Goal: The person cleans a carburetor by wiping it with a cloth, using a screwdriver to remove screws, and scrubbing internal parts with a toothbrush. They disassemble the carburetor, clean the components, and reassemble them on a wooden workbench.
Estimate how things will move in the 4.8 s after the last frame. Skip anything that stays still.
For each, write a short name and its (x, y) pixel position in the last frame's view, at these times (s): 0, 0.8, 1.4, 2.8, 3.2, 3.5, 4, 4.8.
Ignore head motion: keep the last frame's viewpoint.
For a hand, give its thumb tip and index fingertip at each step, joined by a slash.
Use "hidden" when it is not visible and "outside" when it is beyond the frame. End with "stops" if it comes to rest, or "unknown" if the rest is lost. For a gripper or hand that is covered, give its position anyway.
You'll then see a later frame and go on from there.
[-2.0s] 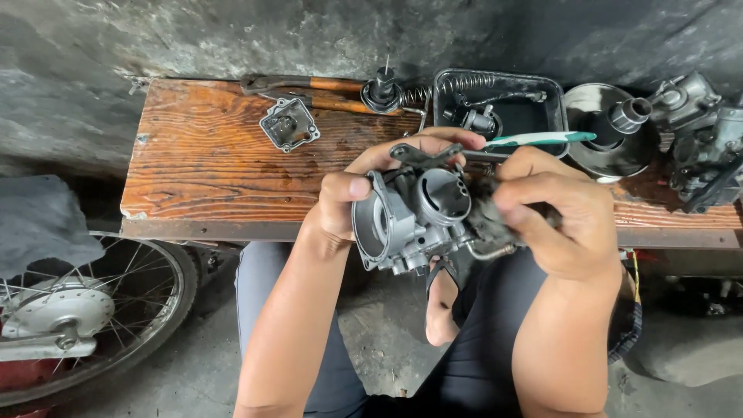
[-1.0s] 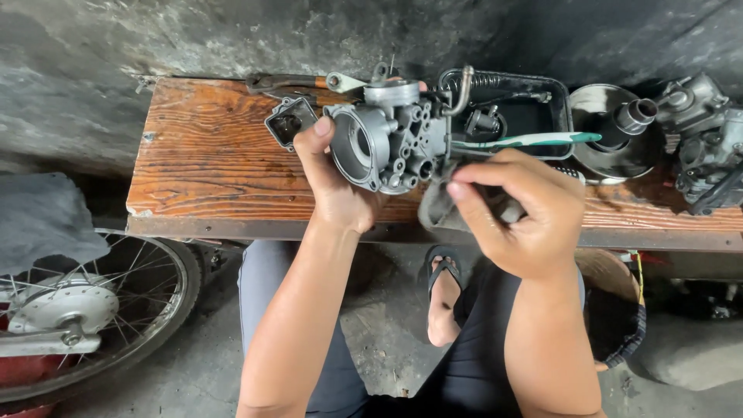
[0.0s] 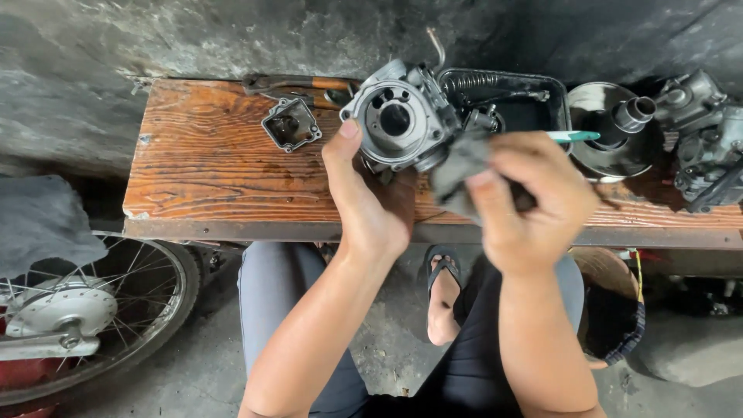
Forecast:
silver carburetor body: (401, 120) (425, 135) (372, 115) (370, 105) (323, 117) (324, 141) (336, 146) (295, 147)
gray cleaning rag: (467, 174) (465, 187) (470, 173) (414, 186) (478, 141) (438, 124) (385, 123) (83, 98)
left hand: (345, 128)/(379, 102) (393, 167)/(383, 126) (314, 130)/(365, 88) (339, 128)/(328, 98) (344, 148)/(285, 82) (364, 177)/(315, 105) (355, 174)/(361, 151) (177, 113)/(163, 90)
right hand: (472, 175)/(483, 158) (490, 161)/(499, 138) (507, 162)/(521, 144) (416, 180)/(423, 177) (537, 115)/(522, 104) (506, 104)/(489, 86) (461, 101)/(450, 87) (420, 106)/(411, 83)

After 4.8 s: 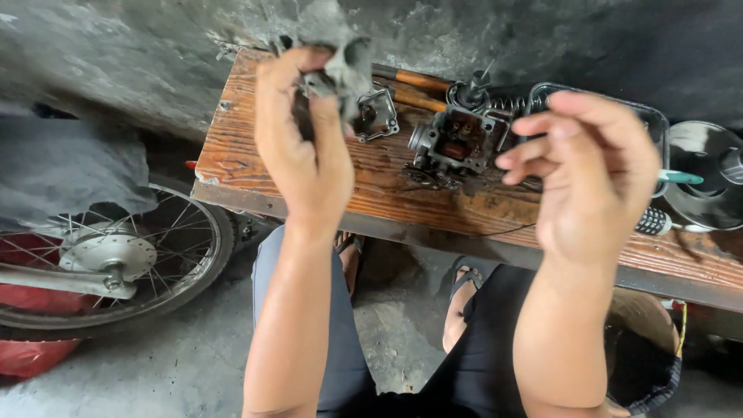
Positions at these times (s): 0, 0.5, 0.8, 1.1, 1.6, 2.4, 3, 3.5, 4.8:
gray cleaning rag: (331, 60) (334, 71) (335, 82) (337, 89) (316, 107) stops
metal float bowl cover: (374, 114) (374, 114) (374, 114) (374, 114) (390, 91) (509, 164) (550, 132) (550, 148) (464, 133)
left hand: (325, 82)/(320, 56) (332, 89)/(332, 63) (348, 91)/(319, 51) (359, 87)/(348, 63) (374, 87)/(374, 81) (475, 171)/(489, 137) (487, 176)/(504, 107) (496, 169)/(515, 119) (433, 102)/(447, 79)
right hand: (562, 125)/(562, 99) (621, 128)/(626, 112) (630, 139)/(634, 122) (618, 145)/(622, 127) (572, 160)/(569, 138) (500, 215)/(539, 126) (621, 133)/(543, 112) (612, 151)/(548, 128) (451, 170)/(484, 111)

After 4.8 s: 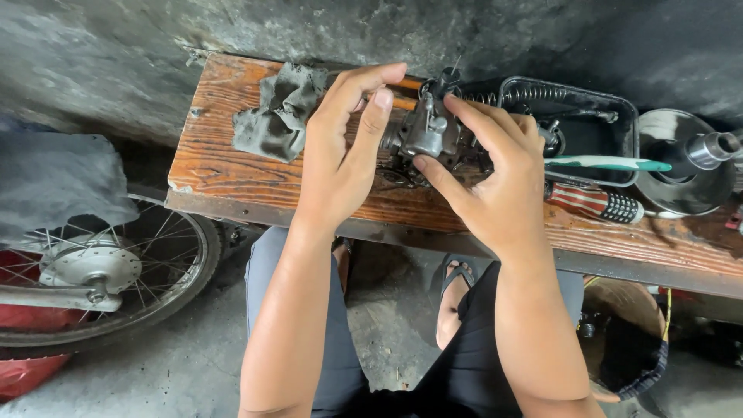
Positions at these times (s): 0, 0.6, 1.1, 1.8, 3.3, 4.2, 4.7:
metal float bowl cover: (430, 128) (437, 130) (438, 129) (434, 129) (425, 147) stops
small metal screw: hidden hidden hidden hidden hidden (472, 185) (486, 178)
left hand: (389, 99)/(402, 75) (427, 150)/(426, 89) (432, 160)/(426, 90) (418, 163)/(427, 88) (429, 175)/(413, 131) stops
right hand: (418, 166)/(445, 105) (437, 199)/(461, 108) (456, 183)/(470, 127) (443, 194)/(448, 181) (491, 186)/(485, 163) (474, 201)/(479, 187) (484, 190)/(492, 168)

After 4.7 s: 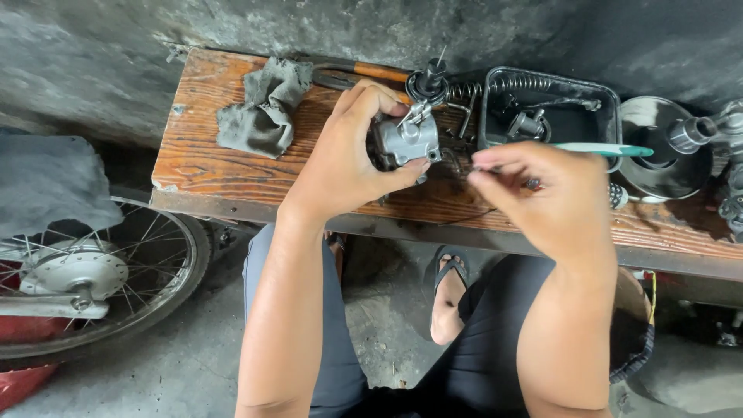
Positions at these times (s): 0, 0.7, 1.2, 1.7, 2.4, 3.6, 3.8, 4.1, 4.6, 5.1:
stars-and-stripes screwdriver: (616, 195) (616, 195) (616, 195) (616, 195) (616, 195) (616, 195) (616, 195) (616, 195) (616, 195) (582, 195)
small metal screw: (475, 168) (435, 149) (433, 151) (434, 153) (428, 137) (428, 137) (428, 137) (428, 137) (428, 137) hidden
small metal screw: hidden hidden hidden hidden (494, 163) (368, 108) (367, 112) (378, 116) (384, 121) hidden
left hand: (417, 167)/(397, 120) (419, 169)/(400, 118) (417, 167)/(398, 119) (413, 167)/(394, 120) (413, 148)/(420, 130) (365, 115)/(362, 108) (363, 122)/(363, 112) (372, 125)/(378, 110) (376, 128)/(382, 114) (426, 172)/(405, 75)
right hand: (474, 181)/(481, 158) (439, 153)/(446, 141) (488, 162)/(485, 129) (462, 173)/(462, 162) (509, 173)/(503, 170) (468, 134)/(481, 102) (454, 183)/(480, 105) (467, 178)/(495, 94) (588, 159)/(608, 120) (600, 214)/(617, 181)

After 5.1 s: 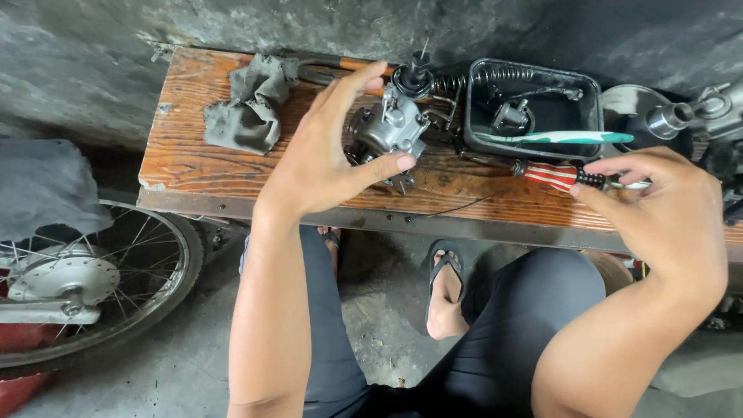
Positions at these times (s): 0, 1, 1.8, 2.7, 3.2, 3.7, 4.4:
silver carburetor body: (387, 137) (392, 131) (404, 145) (433, 155) (440, 156) (451, 158) (429, 161)
metal float bowl cover: (391, 124) (397, 121) (408, 139) (441, 150) (449, 150) (460, 153) (439, 159)
stars-and-stripes screwdriver: (557, 176) (664, 157) (590, 129) (625, 142) (619, 181) (649, 172) (626, 171)
left hand: (406, 163)/(379, 67) (416, 167)/(399, 85) (433, 183)/(415, 99) (450, 196)/(455, 116) (455, 193)/(460, 114) (462, 193)/(475, 116) (434, 196)/(453, 121)
right hand: (583, 198)/(598, 164) (715, 151)/(716, 124) (679, 123)/(667, 97) (682, 144)/(669, 122) (641, 201)/(677, 172) (677, 182)/(681, 163) (620, 172)/(624, 153)

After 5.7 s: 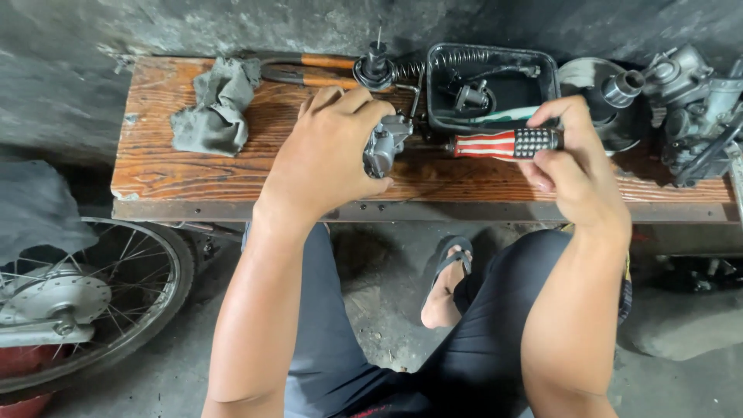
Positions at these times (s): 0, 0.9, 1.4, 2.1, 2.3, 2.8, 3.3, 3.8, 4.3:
right hand: (544, 160)/(539, 121) (547, 166)/(526, 116) (546, 139)/(516, 151) (543, 164)/(529, 113) (545, 176)/(539, 114) (536, 139)/(530, 116) (549, 150)/(539, 112) (546, 164)/(517, 123) (540, 132)/(517, 149)

